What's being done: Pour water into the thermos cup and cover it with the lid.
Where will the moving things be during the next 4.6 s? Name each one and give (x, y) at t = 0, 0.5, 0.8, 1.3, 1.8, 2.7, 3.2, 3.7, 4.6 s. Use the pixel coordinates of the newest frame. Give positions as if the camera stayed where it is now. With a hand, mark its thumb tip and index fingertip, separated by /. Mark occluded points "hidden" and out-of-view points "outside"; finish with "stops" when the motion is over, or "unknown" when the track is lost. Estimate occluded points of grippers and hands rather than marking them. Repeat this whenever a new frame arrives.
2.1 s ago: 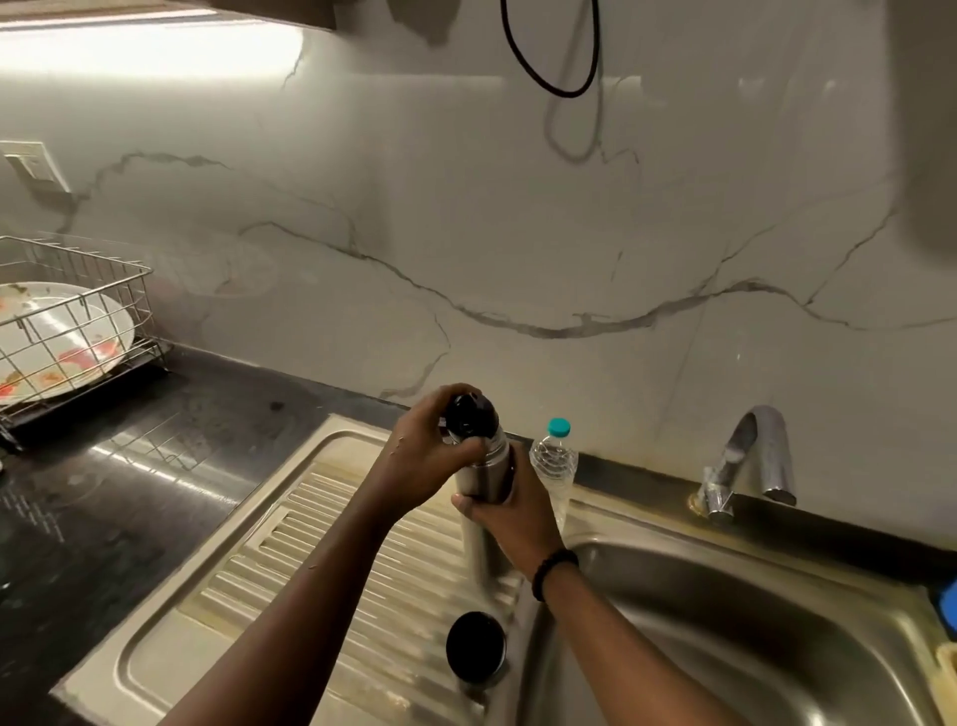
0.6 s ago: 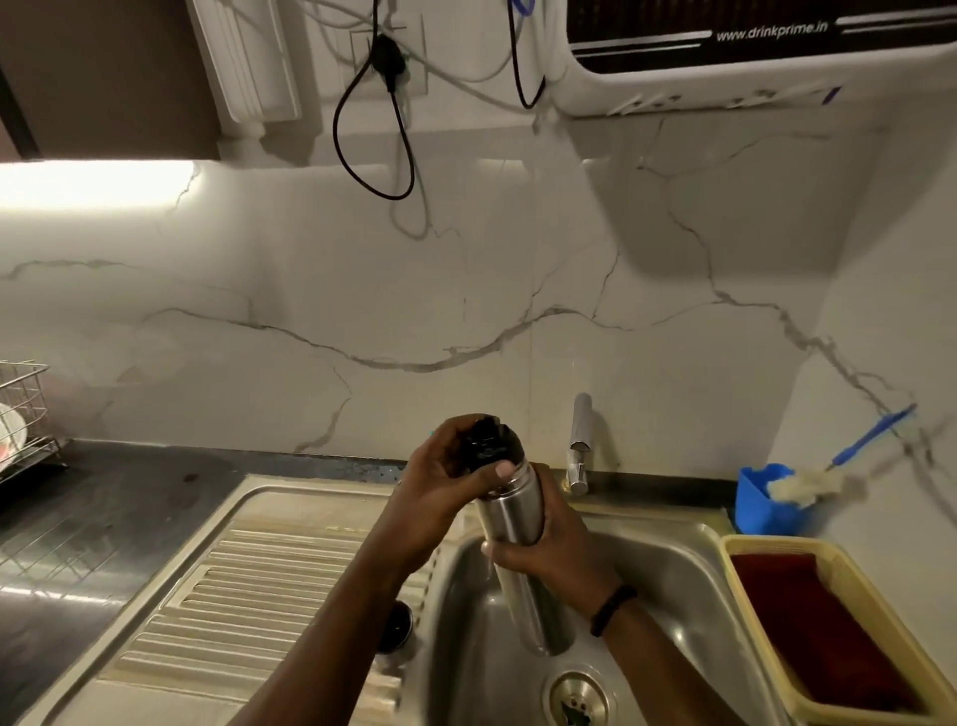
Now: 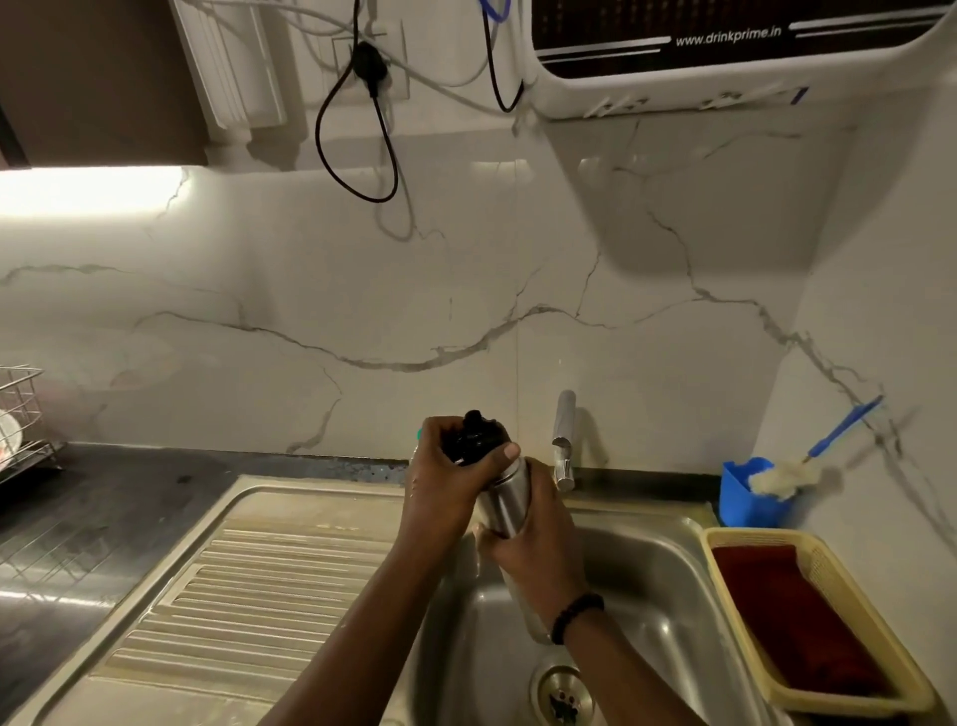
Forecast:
stainless steel thermos body: (514, 531) (522, 546) (526, 535) (531, 527) (539, 509) (549, 527) (552, 528) (526, 564) (517, 620)
black thermos stopper: (476, 440) (489, 434) (505, 415) (499, 412) (512, 397) (530, 406) (532, 439) (498, 477) (472, 534)
steel thermos cup lid with black interior: (368, 612) (368, 612) (368, 612) (368, 612) (368, 612) (368, 612) (368, 612) (368, 612) (398, 576)
left hand: (516, 451)/(473, 424) (506, 447)/(495, 409) (510, 420)/(477, 388) (539, 407)/(488, 391) (553, 395)/(520, 378) (573, 432)/(560, 405) (526, 400)/(542, 410) (431, 469)/(454, 478) (427, 606)/(400, 552)
right hand: (468, 532)/(502, 466) (473, 528)/(502, 460) (477, 512)/(509, 445) (497, 493)/(517, 444) (491, 486)/(517, 431) (506, 508)/(529, 428) (502, 520)/(526, 442) (480, 559)/(504, 489) (470, 616)/(485, 550)

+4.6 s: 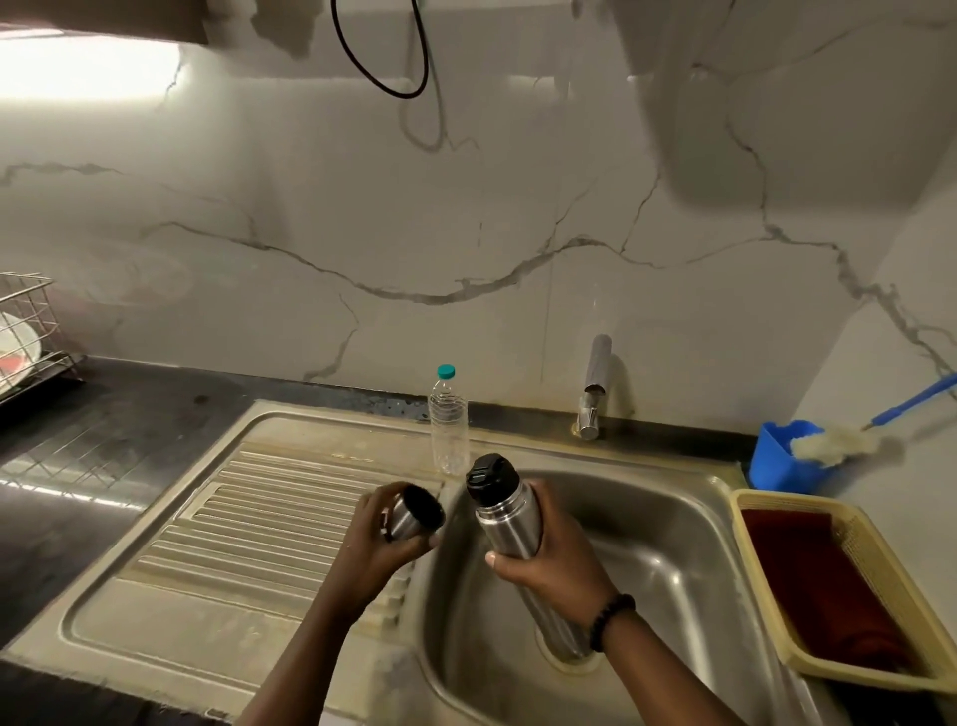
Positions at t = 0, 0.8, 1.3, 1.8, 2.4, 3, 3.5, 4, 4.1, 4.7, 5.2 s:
stainless steel thermos body: (535, 569) (538, 558) (537, 548) (545, 540) (551, 530) (554, 516) (560, 513) (551, 498) (564, 501) (551, 505) (446, 507)
steel thermos cup lid with black interior: (413, 513) (489, 466) (495, 452) (511, 436) (522, 420) (529, 402) (536, 400) (544, 378) (542, 383) (545, 380) (441, 424)
left hand: (441, 545)/(416, 490) (506, 463)/(481, 445) (510, 463)/(497, 418) (540, 428)/(484, 414) (554, 446)/(524, 401) (542, 415)/(512, 385) (490, 409)/(466, 393) (580, 401)/(538, 361) (567, 414)/(541, 361) (576, 405)/(537, 362) (484, 465)/(444, 416)
right hand: (487, 561)/(506, 496) (487, 547)/(502, 480) (483, 533)/(502, 467) (488, 516)/(514, 448) (497, 513)/(518, 421) (502, 486)/(528, 418) (508, 483)/(536, 414) (504, 472)/(524, 409) (513, 475)/(536, 407) (499, 477)/(530, 402) (409, 499)/(441, 437)

